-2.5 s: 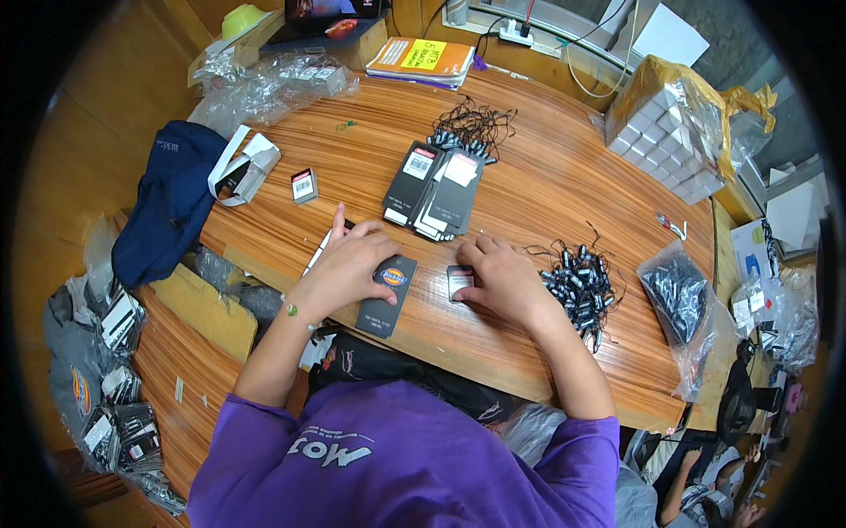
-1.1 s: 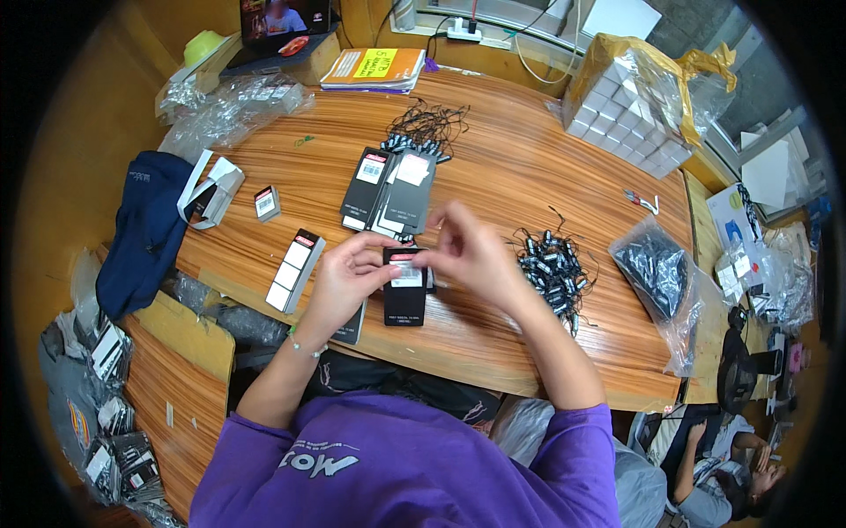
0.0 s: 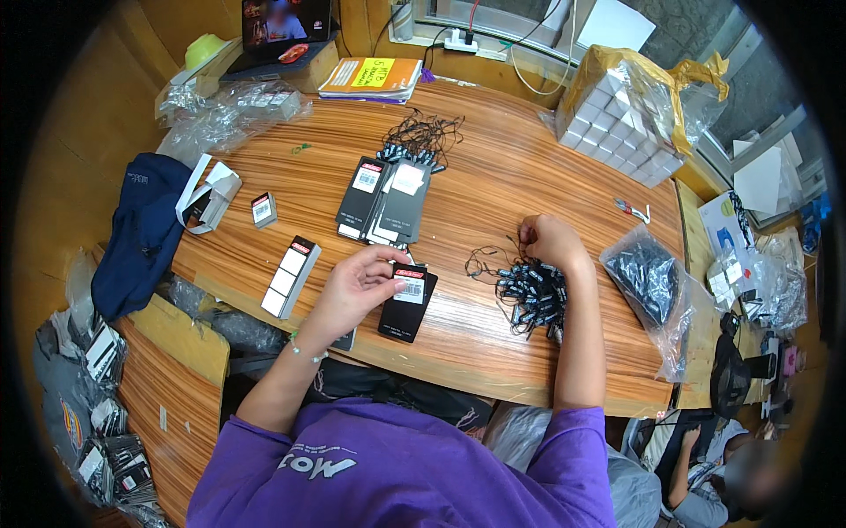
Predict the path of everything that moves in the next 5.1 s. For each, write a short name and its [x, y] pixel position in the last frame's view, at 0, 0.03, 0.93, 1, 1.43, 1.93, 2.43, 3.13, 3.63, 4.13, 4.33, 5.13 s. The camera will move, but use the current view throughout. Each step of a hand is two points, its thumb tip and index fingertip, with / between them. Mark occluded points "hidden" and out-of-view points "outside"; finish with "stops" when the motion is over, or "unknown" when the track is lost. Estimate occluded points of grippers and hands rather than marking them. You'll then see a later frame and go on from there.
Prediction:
black Dickies hang tag: [406, 310] [405, 310] [493, 293] [499, 266] [447, 296] [438, 287] [414, 303] [424, 235] [441, 230] [447, 238] [444, 240] [416, 182]
small barcode tag: [410, 285] [410, 285] [491, 266] [490, 237] [467, 277] [455, 276] [440, 290] [433, 222] [446, 218] [452, 220] [452, 222] hidden
black string fastener: [521, 249] [520, 248] [509, 191] [493, 198] [487, 212] [481, 229] [473, 247] [452, 196] [426, 281] [450, 281] [444, 273] [449, 241]
left hand: [402, 286]/[405, 261] [403, 285]/[406, 260] [481, 262]/[485, 242] [479, 241]/[483, 222] [465, 269]/[475, 258] [456, 275]/[464, 268] [445, 292]/[453, 283] [428, 223]/[435, 200] [443, 225]/[438, 198] [447, 225]/[446, 204] [447, 228]/[448, 206] [438, 233]/[453, 221]
right hand: [531, 245]/[530, 239] [529, 244]/[528, 238] [522, 189]/[520, 183] [508, 198]/[506, 191] [468, 224]/[465, 247] [447, 229]/[440, 244] [487, 232]/[477, 229] [506, 194]/[494, 186] [468, 220]/[473, 210] [467, 220]/[478, 208] [468, 219]/[478, 207] [470, 212]/[462, 197]

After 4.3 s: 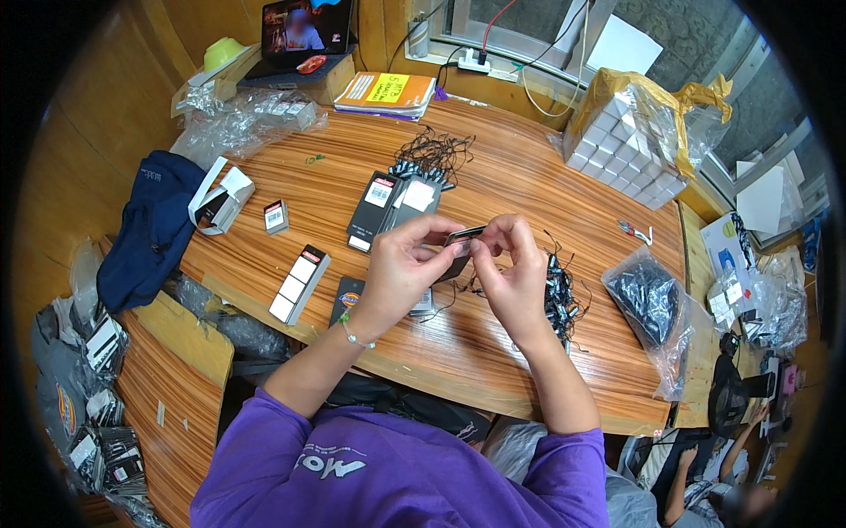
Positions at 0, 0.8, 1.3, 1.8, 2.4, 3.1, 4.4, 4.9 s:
black Dickies hang tag: [453, 261] [430, 204] [480, 234] [534, 269] [505, 273] [498, 273] [483, 281] [483, 274]
black string fastener: [452, 293] [458, 263] [477, 258] [549, 245] [513, 249] [509, 256] [467, 289] [466, 285]
long white label tag: [297, 284] [297, 284] [297, 284] [294, 287] [296, 272] [288, 264] [464, 247] [471, 241]
left hand: [457, 250]/[459, 229] [448, 255]/[463, 244] [458, 262]/[470, 248] [324, 252]/[327, 227] [309, 261]/[312, 242] [297, 246]/[295, 228] [460, 256]/[463, 235] [454, 254]/[466, 239]
right hand: [477, 243]/[487, 232] [480, 236]/[473, 222] [565, 206]/[560, 204] [566, 218]/[568, 197] [530, 225]/[532, 207] [525, 224]/[528, 207] [480, 247]/[495, 224] [481, 242]/[482, 226]

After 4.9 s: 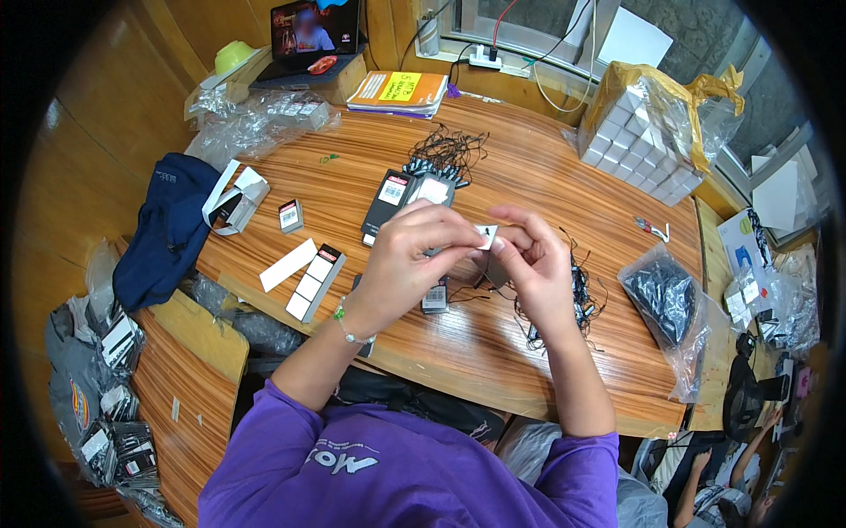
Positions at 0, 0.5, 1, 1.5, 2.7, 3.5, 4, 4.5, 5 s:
black Dickies hang tag: [496, 272] [480, 275] [506, 290] [501, 301] [493, 282] [473, 327] [480, 294] [458, 295] [448, 266]
small barcode tag: hidden hidden [503, 283] [506, 277] [497, 278] [487, 283] [481, 286] [461, 284] [477, 281]
black string fastener: [478, 282] [500, 277] [534, 248] [541, 248] [490, 250] [480, 282] [486, 251] [464, 254] [455, 240]
long white label tag: [481, 238] [477, 262] [476, 275] [477, 270] hidden hidden hidden hidden hidden
left hand: [466, 251]/[478, 236] [475, 261]/[475, 253] [509, 294]/[497, 260] [497, 274]/[500, 252] [474, 248]/[482, 237] [473, 272]/[480, 269] [472, 242]/[479, 235] [447, 242]/[453, 238] [443, 233]/[448, 227]
right hand: [494, 239]/[494, 223] [577, 206]/[564, 205] [592, 208]/[584, 202] [601, 210]/[590, 203] [504, 260]/[510, 233] [485, 283]/[491, 269] [495, 252]/[490, 254] [474, 259]/[469, 256] [471, 253]/[465, 254]

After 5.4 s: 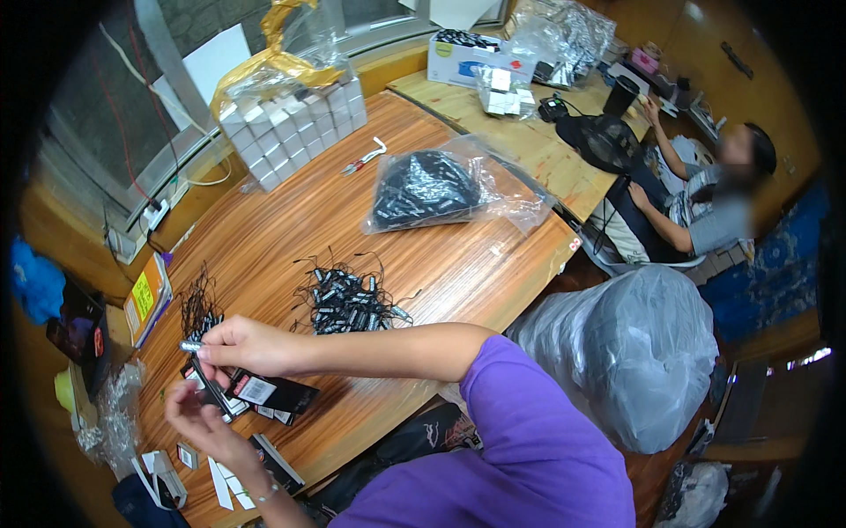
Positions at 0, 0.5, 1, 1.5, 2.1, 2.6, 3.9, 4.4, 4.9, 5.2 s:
black Dickies hang tag: [278, 395] [286, 384] [231, 409] [220, 387] [206, 395] stops
small barcode tag: [254, 388] [259, 371] [209, 397] [198, 375] stops
black string fastener: [192, 347] [221, 301] [190, 343] [194, 333] hidden hidden hidden hidden hidden hidden
black Dickies hang tag: [275, 465] [275, 465] [275, 465] [275, 465] [275, 465] [289, 474] [278, 465] [305, 434] [305, 423] [305, 413]
small barcode tag: hidden [263, 407] [263, 407] [263, 407] [263, 407] [263, 407] [283, 446] [282, 428] [279, 419] [282, 413]
black string fastener: hidden hidden hidden hidden hidden hidden hidden [317, 264] [324, 245] [314, 266]
left hand: [207, 397]/[183, 378] [266, 366]/[238, 344] [216, 394]/[200, 376] [202, 375]/[178, 356] [212, 477]/[201, 468] [264, 440]/[251, 427] [263, 465]/[247, 444] [282, 433]/[264, 412] [281, 423]/[263, 405] [283, 417]/[272, 399]
right hand: [201, 362]/[216, 384] [218, 310]/[214, 327] [174, 261]/[178, 279] [156, 256]/[158, 269] [204, 307]/[204, 307] [293, 405]/[282, 394] [284, 441]/[280, 427] [317, 265]/[323, 261] [328, 246]/[328, 240] [309, 258]/[304, 252]

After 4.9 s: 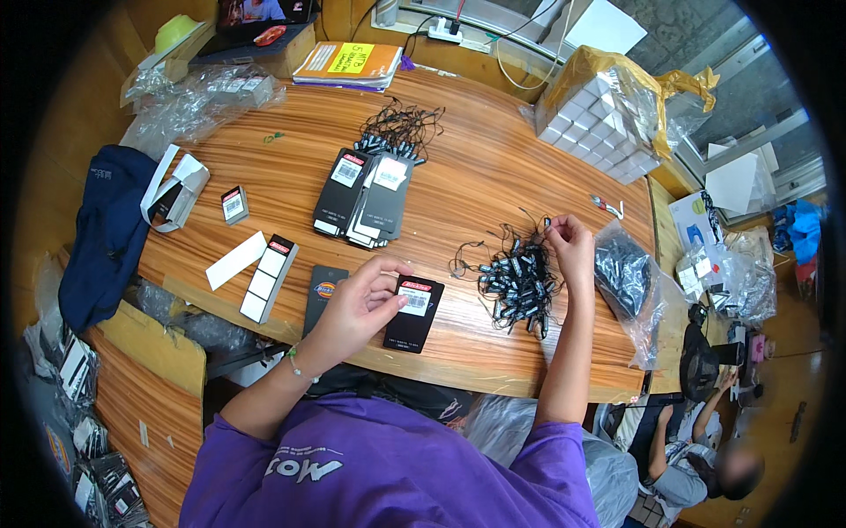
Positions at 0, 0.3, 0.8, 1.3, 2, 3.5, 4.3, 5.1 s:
black Dickies hang tag: [411, 317] [422, 312] [435, 265] [419, 269] [417, 233] [401, 221] [409, 244] [421, 254]
small barcode tag: [414, 298] [426, 299] [445, 246] [430, 251] [418, 219] [422, 209] [421, 223] hidden
black string fastener: [546, 223] [543, 233] [443, 210] [453, 215] [454, 277] [457, 267] [461, 265] [443, 261]
left hand: [406, 301]/[408, 271] [416, 300]/[422, 276] [438, 247]/[445, 226] [423, 248]/[427, 229] [411, 219]/[413, 191] [416, 223]/[425, 199] [421, 228]/[426, 196] [383, 245]/[386, 224]
right hand: [549, 228]/[551, 224] [548, 225]/[548, 218] [453, 205]/[449, 197] [545, 162]/[539, 154] [438, 220]/[443, 218] [429, 210]/[431, 211] [433, 210]/[434, 207] [506, 188]/[496, 187]

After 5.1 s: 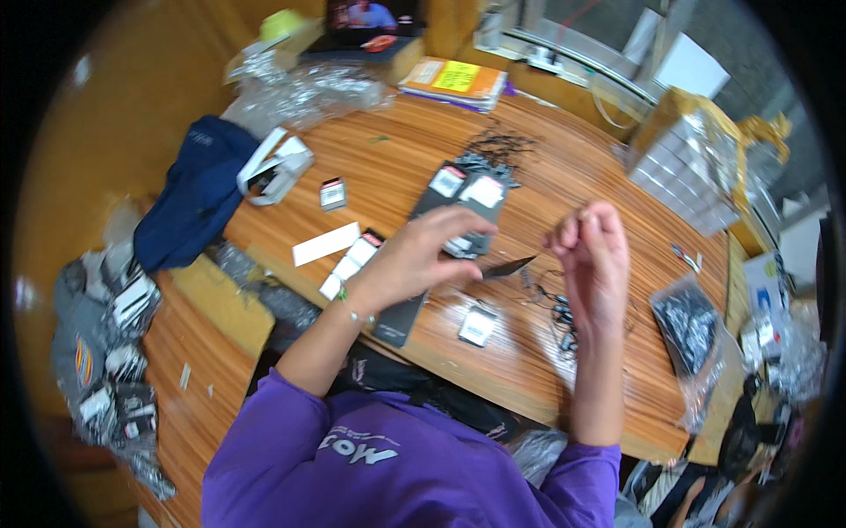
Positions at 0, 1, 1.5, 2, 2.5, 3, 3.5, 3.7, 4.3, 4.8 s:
long white label tag: [325, 244] [447, 225] [522, 240] [527, 242] [540, 238] [540, 243] [540, 247] [541, 249] [539, 219] [526, 258]
black Dickies hang tag: [508, 268] [520, 275] [526, 278] [520, 280] [514, 281] [527, 280] [537, 267] [536, 298] [532, 301] [527, 318]
black string fastener: [526, 279] [525, 296] [526, 295] [527, 294] [531, 272] [525, 283] [528, 257] [561, 262] [566, 265] hidden
left hand: [473, 255]/[479, 235] [448, 205]/[462, 202] [513, 244]/[520, 219] [516, 247]/[518, 228] [518, 250]/[528, 234] [516, 248]/[529, 241] [499, 245]/[519, 246] [508, 257]/[509, 254] [541, 289]/[546, 264] [541, 286]/[544, 263]
right hand: [594, 218]/[585, 216] [546, 234]/[544, 218] [542, 234]/[550, 229] [543, 243]/[553, 239] [550, 236]/[559, 228] [546, 236]/[552, 221] [606, 208]/[600, 204] [621, 208]/[612, 204] [618, 211]/[614, 204] [602, 212]/[598, 211]

